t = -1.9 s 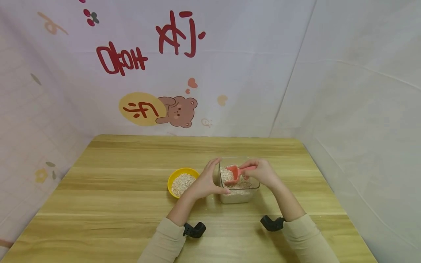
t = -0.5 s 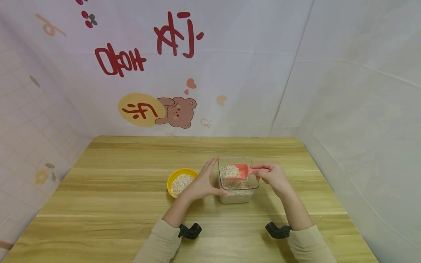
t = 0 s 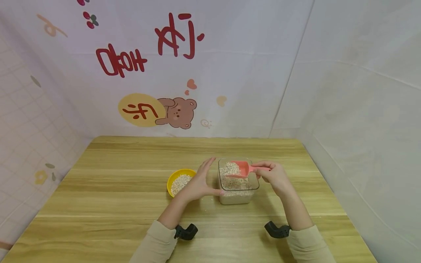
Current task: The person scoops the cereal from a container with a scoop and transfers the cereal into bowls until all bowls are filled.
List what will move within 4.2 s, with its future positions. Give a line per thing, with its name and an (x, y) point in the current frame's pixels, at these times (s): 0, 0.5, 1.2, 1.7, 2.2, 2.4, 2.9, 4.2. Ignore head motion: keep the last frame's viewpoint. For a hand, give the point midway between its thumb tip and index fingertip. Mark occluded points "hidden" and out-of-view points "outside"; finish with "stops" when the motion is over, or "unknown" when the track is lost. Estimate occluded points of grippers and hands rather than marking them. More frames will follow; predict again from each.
pink plastic scoop: (243, 169) (237, 166) (222, 168) (216, 169) (208, 171) (205, 172) (201, 172) (200, 170)
left hand: (221, 175) (212, 175) (195, 179) (183, 182) (179, 185) stops
right hand: (254, 169) (247, 167) (233, 168) (225, 169) (216, 169) (212, 170) (208, 170) (207, 168)

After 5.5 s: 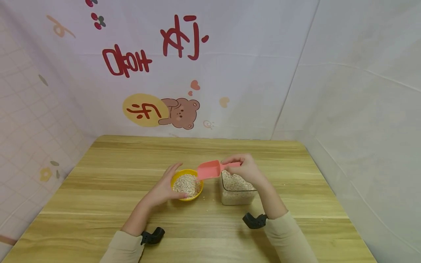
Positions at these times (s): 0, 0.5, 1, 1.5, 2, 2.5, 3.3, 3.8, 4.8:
pink plastic scoop: (213, 169) (226, 166) (240, 166) (245, 169) (248, 170) (248, 170) (242, 174) (237, 174) (239, 173)
left hand: (186, 179) (196, 178) (211, 179) unknown
right hand: (224, 167) (237, 166) (251, 166) (256, 168) (257, 170) (256, 171) (248, 175) (243, 174) (247, 171)

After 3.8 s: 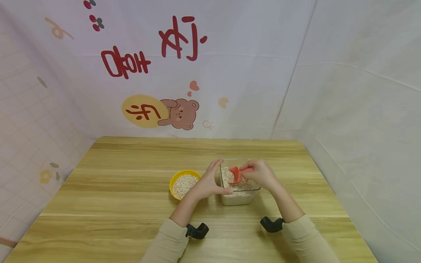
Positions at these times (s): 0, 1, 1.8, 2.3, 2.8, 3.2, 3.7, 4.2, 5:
pink plastic scoop: (236, 174) (238, 173) (243, 172) (245, 168) (241, 165) (232, 165) (221, 168) (215, 169) (207, 170)
right hand: (242, 174) (246, 171) (253, 171) (256, 168) (250, 166) (242, 165) (233, 167) (225, 167) (216, 167)

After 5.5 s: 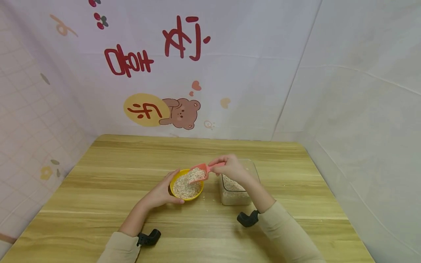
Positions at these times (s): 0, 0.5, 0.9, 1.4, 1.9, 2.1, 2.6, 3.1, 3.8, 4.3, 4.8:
pink plastic scoop: (203, 172) (200, 172) (200, 170) (202, 170) (205, 170) (206, 169) (212, 167) (221, 166) (236, 166) (241, 169) (242, 173)
right hand: (210, 169) (206, 168) (206, 167) (209, 167) (213, 167) (215, 167) (222, 165) (232, 165) (247, 165) (252, 168) (252, 172)

